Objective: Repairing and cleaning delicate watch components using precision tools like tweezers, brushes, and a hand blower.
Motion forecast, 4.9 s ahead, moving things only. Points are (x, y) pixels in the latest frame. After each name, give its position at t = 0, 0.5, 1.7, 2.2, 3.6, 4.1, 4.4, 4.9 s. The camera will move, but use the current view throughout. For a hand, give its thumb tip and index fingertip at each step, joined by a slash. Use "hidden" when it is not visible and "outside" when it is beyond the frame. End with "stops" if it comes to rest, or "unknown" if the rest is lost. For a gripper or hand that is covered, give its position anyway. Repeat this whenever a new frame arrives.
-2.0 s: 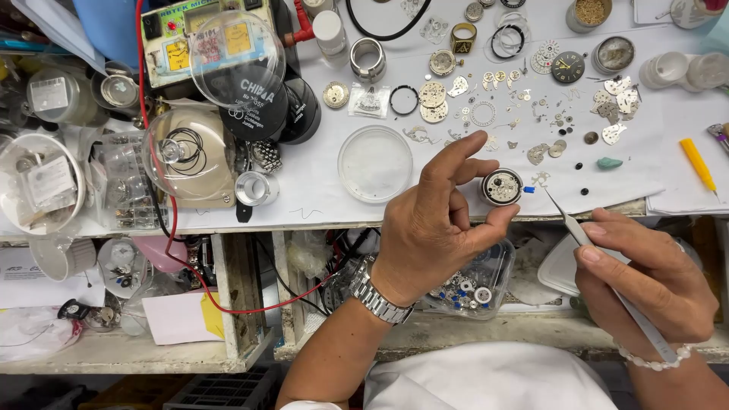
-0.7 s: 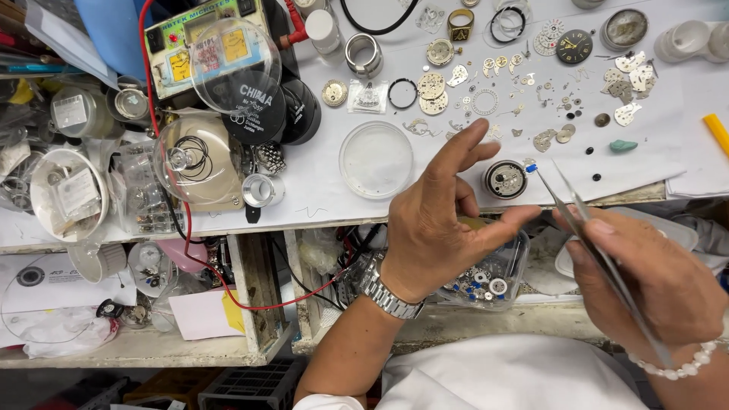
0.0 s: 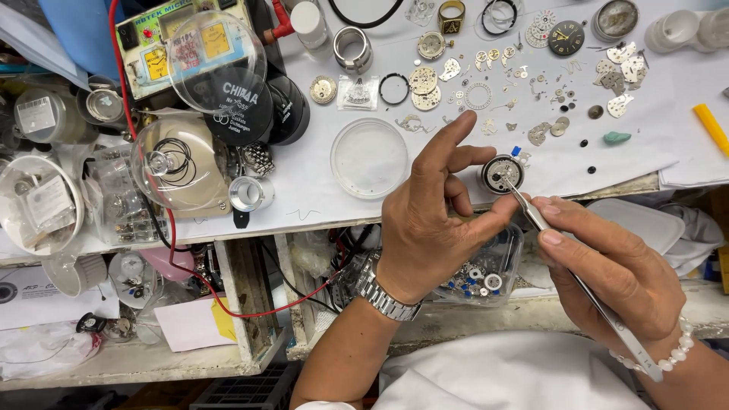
steel tweezers: (584, 279) (584, 276) (588, 278) (589, 281) (587, 278) (583, 285) (604, 276) (618, 264)
right hand: (552, 253)/(547, 240) (548, 249)/(543, 235) (549, 247)/(550, 234) (550, 252)/(553, 239) (547, 245)/(546, 232) (547, 255)/(552, 243) (561, 246)/(567, 229) (570, 234)/(583, 220)

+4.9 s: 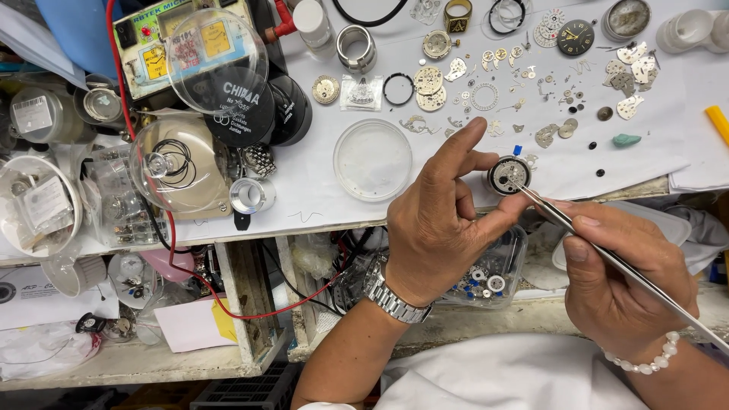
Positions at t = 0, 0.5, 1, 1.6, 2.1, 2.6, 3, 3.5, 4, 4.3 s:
steel tweezers: (627, 271) (586, 281) stops
right hand: (577, 240)/(590, 226) (556, 259)/(548, 243) (562, 275)/(536, 249) (561, 249)/(543, 242) (561, 245)/(544, 239) (556, 255)/(540, 238) (558, 254)/(540, 237) (553, 253)/(539, 238) stops

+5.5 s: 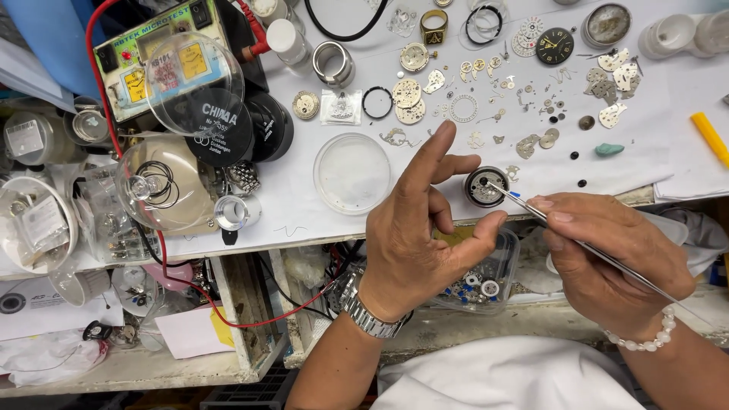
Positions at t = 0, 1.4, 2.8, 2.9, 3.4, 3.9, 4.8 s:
steel tweezers: (596, 252) (604, 259) (603, 246) (631, 253) (590, 267) (590, 280) (568, 284)
tiny silver watch plate: (513, 173) (513, 173) (513, 173) (513, 173) (513, 173) (510, 184) (486, 193)
right hand: (548, 225)/(552, 219) (544, 228)/(551, 222) (560, 224)/(569, 217) (590, 228)/(610, 218) (562, 246)/(559, 234) (564, 276)/(561, 257) (537, 268)/(532, 256)

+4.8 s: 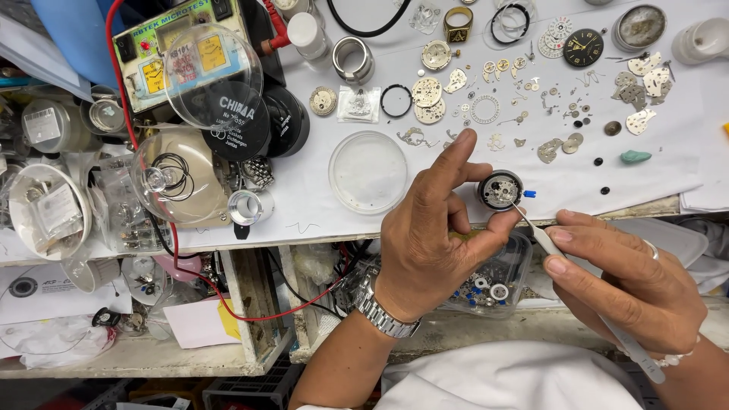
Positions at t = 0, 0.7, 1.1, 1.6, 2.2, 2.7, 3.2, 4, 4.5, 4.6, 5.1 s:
right hand: (556, 275)/(551, 263) (554, 275)/(548, 262) (549, 273)/(545, 263) (550, 272)/(547, 264) (551, 272)/(549, 264) (548, 273)/(547, 266) (548, 270)/(544, 266) (549, 268)/(549, 269) (546, 261)/(548, 265) stops

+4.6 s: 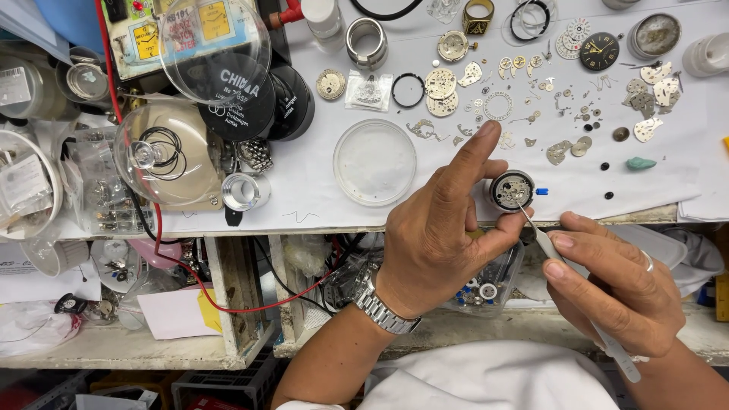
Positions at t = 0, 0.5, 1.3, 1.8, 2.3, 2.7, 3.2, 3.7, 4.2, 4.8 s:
steel tweezers: (579, 292) (578, 292) (581, 295) (579, 295) (577, 295) (634, 271) (628, 271) (728, 265) outside (643, 332)
precision screwdriver with purple band: hidden hidden hidden hidden hidden hidden hidden outside outside (513, 302)
left hand: (507, 197)/(489, 142) (507, 198)/(489, 144) (507, 196)/(488, 143) (510, 197)/(488, 142) (507, 200)/(487, 142) (520, 195)/(488, 140) (521, 197)/(488, 143) (548, 266)/(492, 165) (508, 278)/(488, 242) (545, 313)/(548, 291)
right hand: (550, 263)/(553, 267) (551, 262)/(554, 268) (552, 264)/(553, 268) (547, 262)/(552, 267) (548, 264)/(553, 267) (588, 241)/(595, 235) (575, 233)/(584, 232) (710, 258)/outside outside (566, 333)/(586, 314)

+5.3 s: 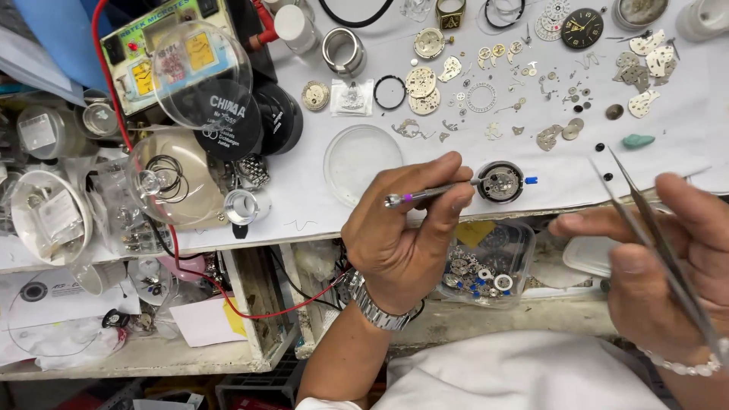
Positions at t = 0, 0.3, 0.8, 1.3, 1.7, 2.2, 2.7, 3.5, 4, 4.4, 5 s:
steel tweezers: (658, 251) (630, 258) (617, 259) stops
precision screwdriver with purple band: (437, 190) (457, 183) stops
left hand: (463, 192)/(445, 165) (481, 187)/(454, 164) (485, 183)/(461, 163) (486, 184)/(459, 165) (486, 183)/(459, 166) (485, 185)/(458, 165) (485, 183)/(458, 166) stops
right hand: (630, 250)/(667, 182) (582, 239)/(584, 214) (559, 229)/(567, 220) (552, 223)/(559, 218) (553, 224)/(558, 218) (553, 223)/(557, 213) (554, 224)/(558, 214) (556, 222)/(561, 213) (555, 221)/(563, 214) (555, 224)/(562, 214) (554, 214)/(559, 208)

